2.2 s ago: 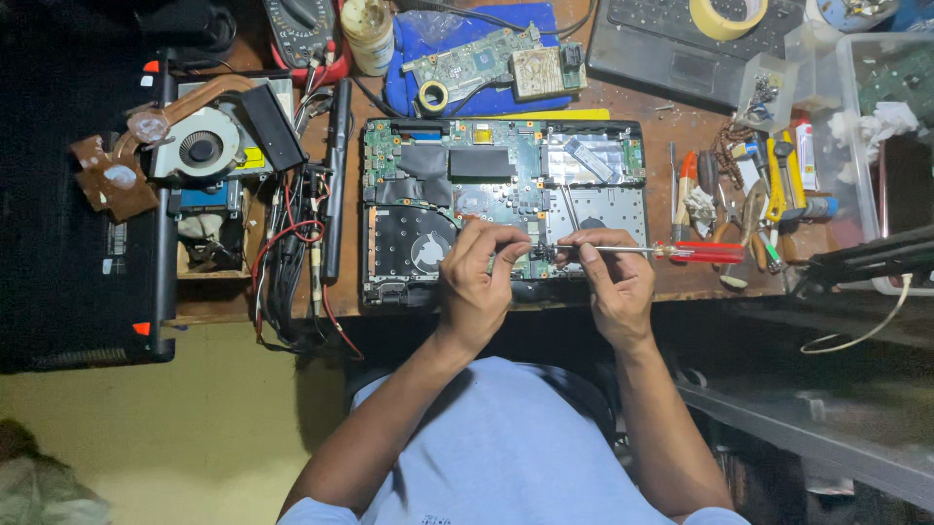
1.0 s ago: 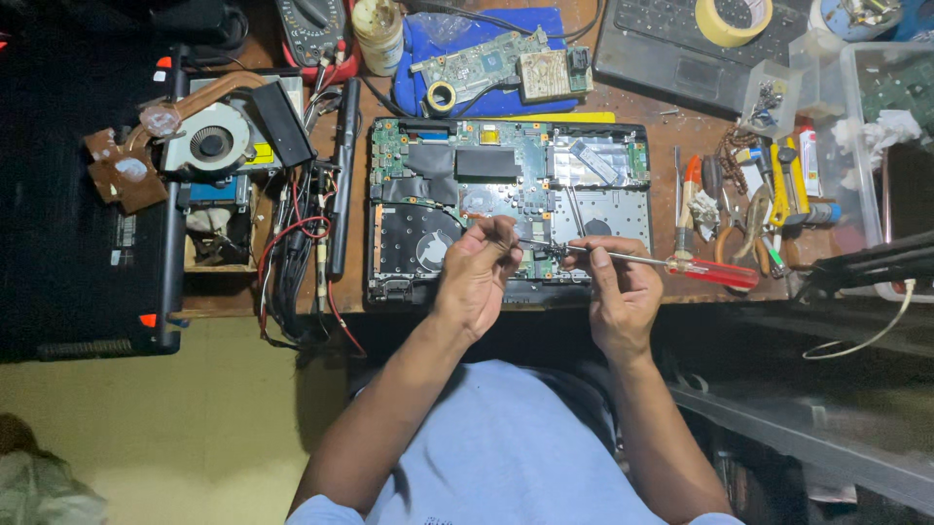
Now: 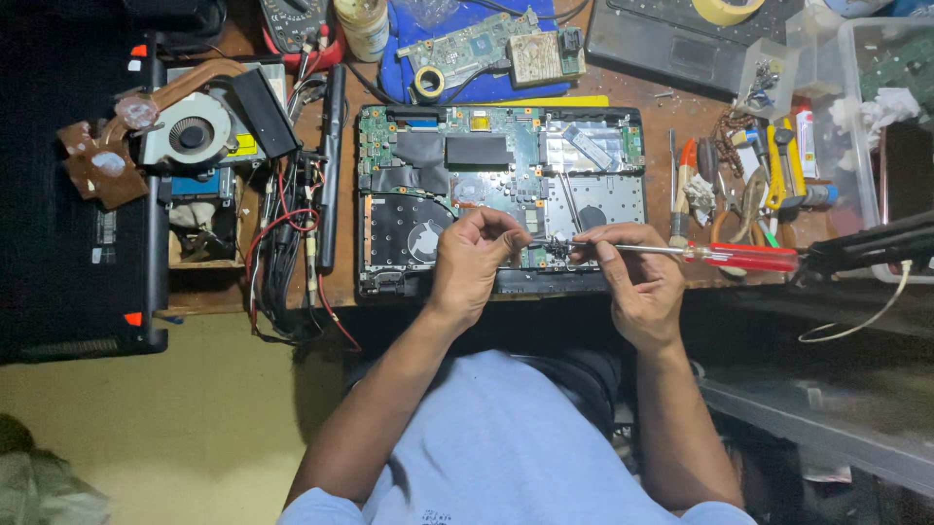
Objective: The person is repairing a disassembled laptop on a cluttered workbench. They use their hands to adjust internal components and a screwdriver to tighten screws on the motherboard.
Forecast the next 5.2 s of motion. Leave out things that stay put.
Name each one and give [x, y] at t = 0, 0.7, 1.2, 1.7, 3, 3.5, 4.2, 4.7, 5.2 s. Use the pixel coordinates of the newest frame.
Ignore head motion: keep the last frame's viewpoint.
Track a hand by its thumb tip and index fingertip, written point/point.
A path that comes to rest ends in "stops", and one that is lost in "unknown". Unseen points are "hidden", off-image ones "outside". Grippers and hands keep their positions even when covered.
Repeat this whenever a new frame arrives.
red-handled screwdriver: [693, 252] [698, 254] [698, 256] [697, 255] [669, 238] [655, 234] [658, 237] stops
left hand: [531, 228]/[520, 227] [536, 228]/[527, 232] [537, 229]/[530, 232] [539, 229]/[531, 231] [542, 237]/[537, 234] [547, 238]/[532, 233] [533, 239]/[540, 238] [530, 239]/[527, 220] [537, 241]/[528, 220]
right hand: [603, 245]/[598, 244] [606, 246]/[602, 247] [607, 249]/[600, 246] [610, 250]/[603, 246] [607, 233]/[596, 229] [591, 231]/[578, 229] [589, 233]/[577, 230] [590, 231]/[581, 229] [585, 230]/[576, 236]

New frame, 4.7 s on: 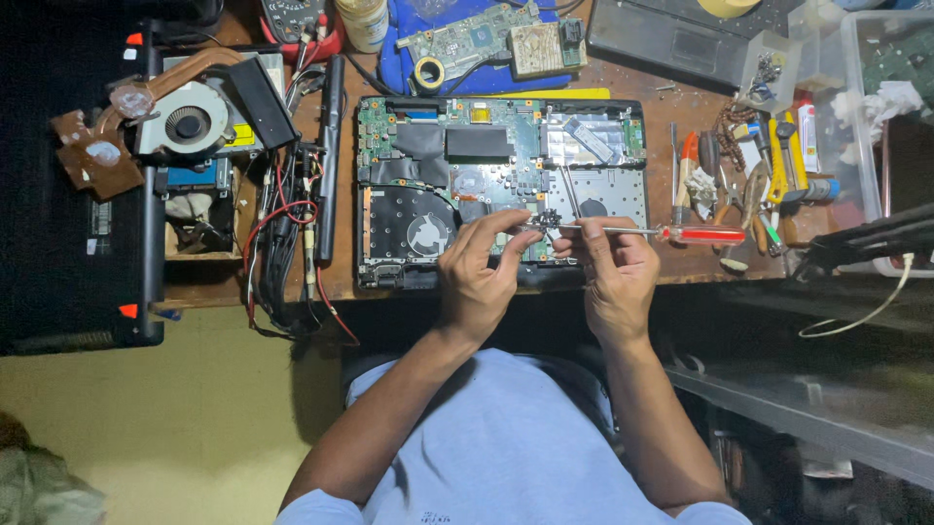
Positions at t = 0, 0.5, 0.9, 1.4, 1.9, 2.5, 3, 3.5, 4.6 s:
red-handled screwdriver: [664, 232] [664, 234] [669, 235] [669, 235] [669, 233] [666, 229] [688, 237] [694, 242] [645, 223]
left hand: [530, 231]/[527, 212] [537, 233]/[528, 212] [541, 234]/[532, 210] [545, 235]/[543, 210] [544, 235]/[551, 223] [540, 235]/[548, 234] [511, 209]/[521, 218] [518, 213]/[526, 223] [510, 229]/[511, 202]
right hand: [590, 224]/[581, 222] [585, 223]/[576, 229] [587, 221]/[578, 233] [586, 219]/[579, 228] [587, 220]/[579, 231] [586, 217]/[576, 231] [611, 221]/[604, 222] [611, 224]/[602, 226] [583, 248]/[580, 240]

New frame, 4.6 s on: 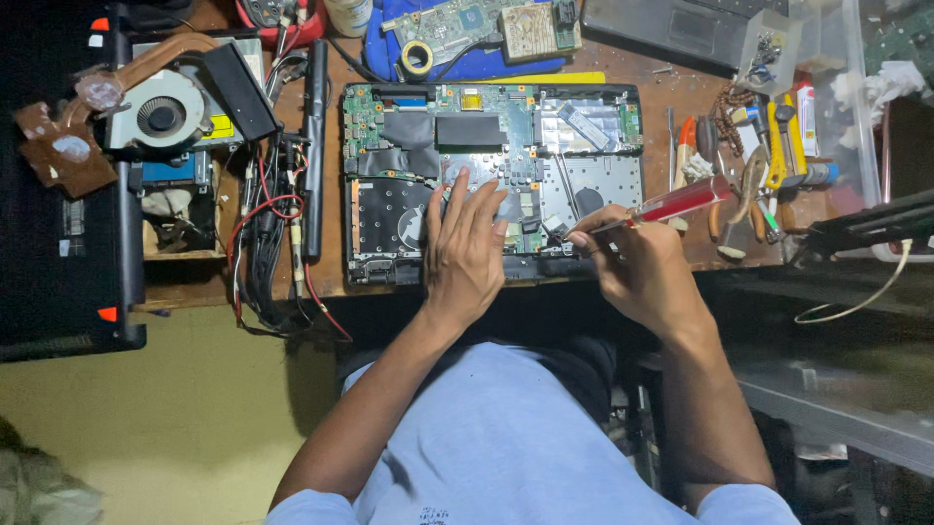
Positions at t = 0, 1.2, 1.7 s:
red-handled screwdriver: [642, 214] [599, 201] [597, 202]
left hand: [503, 222]/[503, 193] [558, 249]/[575, 221] [529, 254]/[570, 233]
right hand: [578, 240]/[575, 233] [590, 212]/[620, 186] [593, 221]/[609, 145]

